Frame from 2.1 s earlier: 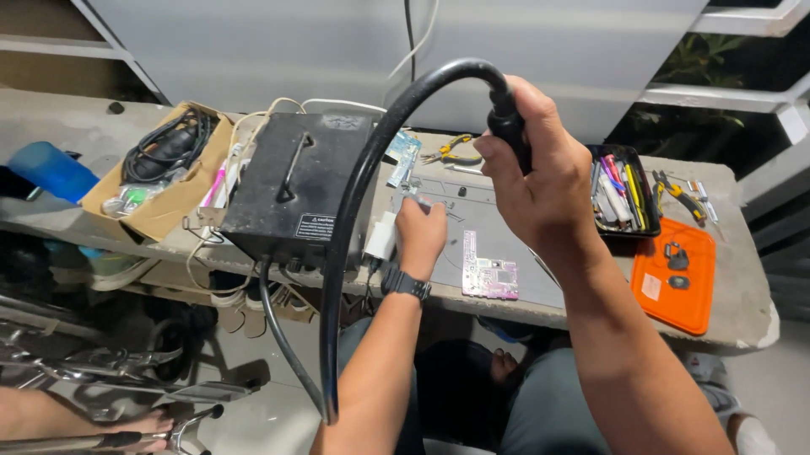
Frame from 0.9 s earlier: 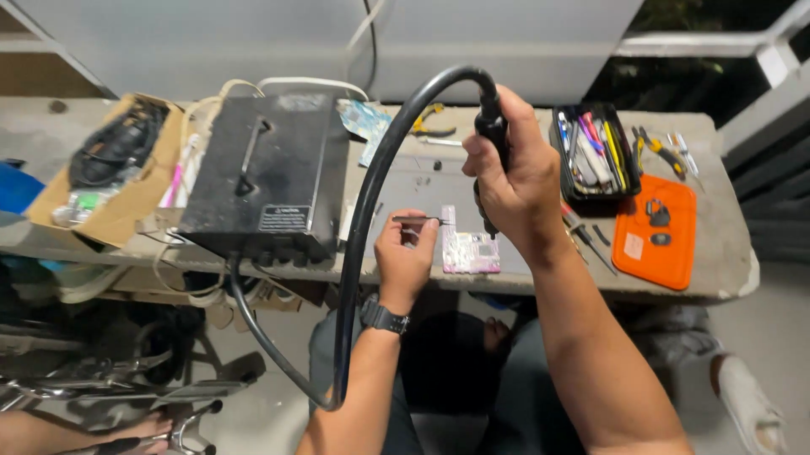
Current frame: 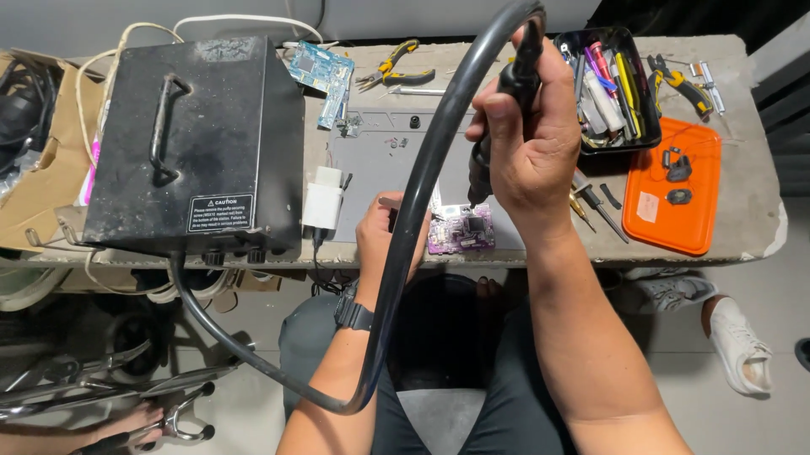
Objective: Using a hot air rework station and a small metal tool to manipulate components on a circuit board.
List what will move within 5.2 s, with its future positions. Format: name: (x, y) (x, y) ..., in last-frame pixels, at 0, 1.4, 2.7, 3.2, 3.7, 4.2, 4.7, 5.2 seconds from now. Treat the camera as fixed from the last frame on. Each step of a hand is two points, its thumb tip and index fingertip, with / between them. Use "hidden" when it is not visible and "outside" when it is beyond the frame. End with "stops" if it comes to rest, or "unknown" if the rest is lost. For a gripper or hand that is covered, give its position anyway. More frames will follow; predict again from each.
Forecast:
black hot air gun with hose: (504, 114) (478, 129) (485, 141) (490, 136) (494, 135) (474, 149) (479, 143) (490, 132)
dark metal tweezers: (395, 207) (413, 212) hidden hidden hidden (431, 301) (397, 212) (408, 199)
right hand: (498, 97)/(520, 36) (465, 106)/(483, 53) (472, 119)/(486, 57) (475, 114)/(491, 55) (471, 124)/(493, 61) (450, 138)/(468, 74) (459, 126)/(476, 69) (471, 120)/(492, 63)

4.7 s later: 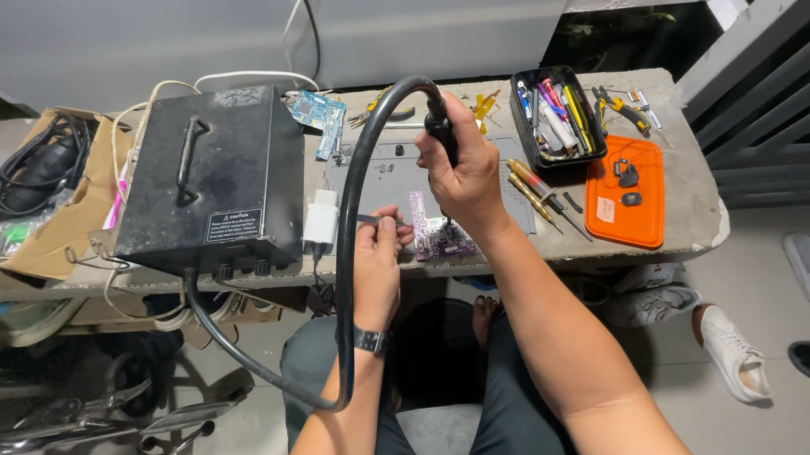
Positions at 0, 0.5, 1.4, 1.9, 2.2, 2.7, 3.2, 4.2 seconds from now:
black hot air gun with hose: (440, 149) (448, 141) (443, 138) (453, 134) (458, 134) (453, 135) (449, 140) (458, 141)
dark metal tweezers: (383, 221) (393, 211) (400, 211) (391, 210) (397, 205) (393, 206) (402, 209) (405, 210)
left hand: (387, 219)/(396, 209) (404, 214)/(401, 203) (410, 216)/(407, 208) (413, 216)/(406, 212) (413, 210)/(409, 207) (415, 214)/(408, 214) (413, 213)/(414, 209) (418, 215)/(416, 213)
right hand: (423, 136)/(432, 94) (432, 131)/(444, 89) (432, 129)/(443, 86) (446, 124)/(455, 84) (448, 122)/(458, 83) (447, 129)/(457, 87) (437, 130)/(447, 92) (448, 131)/(458, 92)

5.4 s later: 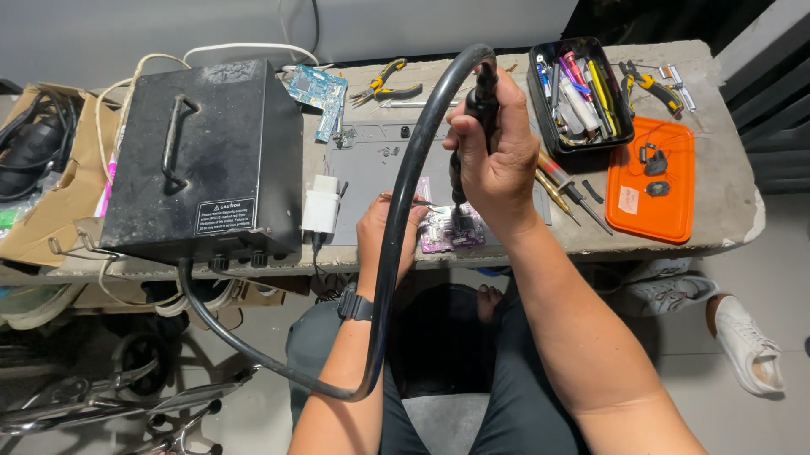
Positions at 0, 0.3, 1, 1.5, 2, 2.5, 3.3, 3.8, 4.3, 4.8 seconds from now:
right hand: (465, 120)/(479, 71) (466, 119)/(476, 70) (464, 118)/(479, 66) (465, 117)/(481, 67) (470, 121)/(490, 63) (470, 119)/(494, 62) (473, 115)/(493, 64) (480, 116)/(503, 61) (475, 115)/(493, 65) (476, 120)/(495, 66)

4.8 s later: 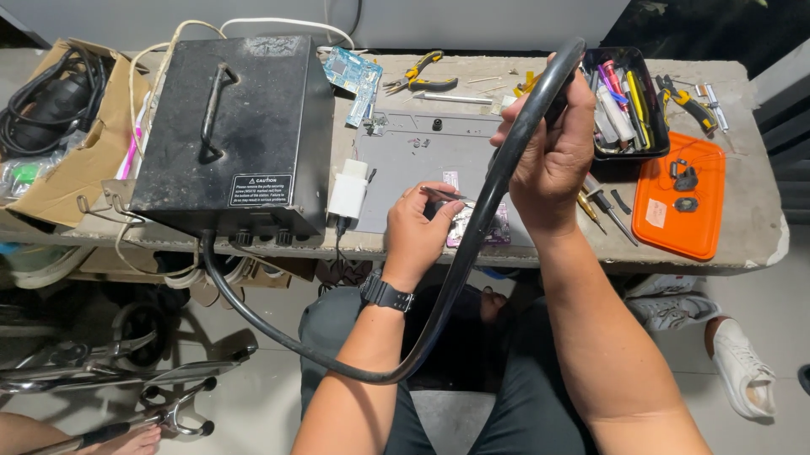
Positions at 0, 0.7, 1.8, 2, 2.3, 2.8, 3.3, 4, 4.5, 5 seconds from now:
right hand: (536, 115)/(557, 63) (550, 113)/(577, 57) (543, 116)/(566, 65) (546, 113)/(568, 63) (550, 108)/(571, 60) (542, 109)/(564, 63) (558, 103)/(578, 57) (558, 103)/(578, 57) stops

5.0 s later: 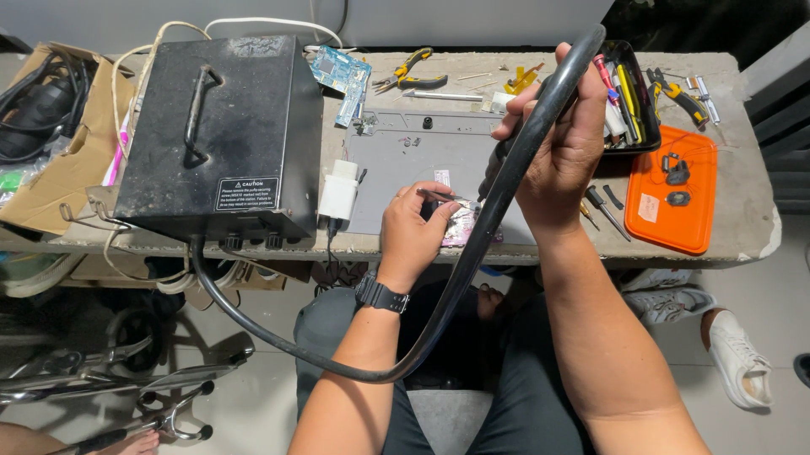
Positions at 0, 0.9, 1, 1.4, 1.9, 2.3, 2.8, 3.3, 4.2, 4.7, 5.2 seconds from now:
black hot air gun with hose: (525, 126) (494, 77) (485, 67) (406, 121) (257, 195) (107, 195) (78, 180) (97, 207) stops
dark metal tweezers: (438, 196) (402, 189) (398, 190) (399, 189) (407, 189) (413, 190) (412, 193) (396, 193) (398, 193) (371, 139) hidden
small black chip: hidden (449, 193) (446, 195) (442, 193) (448, 195) (453, 196) (453, 201) (436, 204) (440, 202) (414, 156) hidden
left hand: (454, 205)/(450, 196) (418, 191)/(409, 187) (415, 191)/(407, 188) (413, 187)/(406, 188) (419, 189)/(406, 190) (429, 189)/(417, 188) (427, 193)/(418, 188) (410, 195)/(404, 192) (415, 197)/(410, 191) (388, 140)/(383, 141) (371, 94)/(379, 101)
right hand: (539, 102)/(561, 55) (460, 59)/outside (438, 52)/outside (313, 172)/(271, 47) (174, 272)/(106, 272) (84, 313)/(64, 321) (73, 264)/(44, 280) (82, 285)/(70, 292) (380, 385)/(369, 383) (389, 326)/(377, 311) (396, 334)/(387, 317)

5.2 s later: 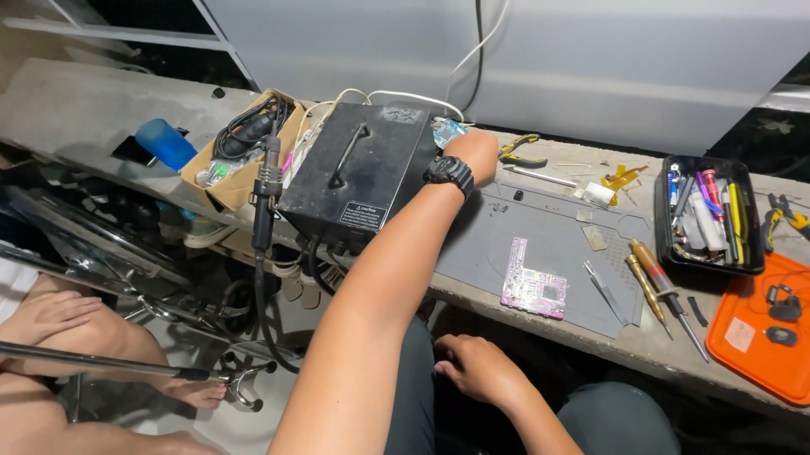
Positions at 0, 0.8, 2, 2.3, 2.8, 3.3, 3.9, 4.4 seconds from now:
dark metal tweezers: hidden hidden (472, 247) (482, 260) (490, 258) (482, 258) (497, 270) (497, 255)
left hand: (476, 161)/(481, 167) (482, 153)/(487, 154) (488, 255)/(487, 247) (493, 270)/(492, 263) (500, 267)/(499, 261) (493, 269)/(491, 262) (511, 277)/(506, 271) (510, 262)/(505, 261)
right hand: (439, 367)/(436, 349) (442, 365)/(441, 346) (457, 360)/(461, 348) (468, 358)/(467, 345) (481, 363)/(480, 345) (469, 367)/(467, 349) (449, 381)/(463, 382) (454, 384)/(468, 382)

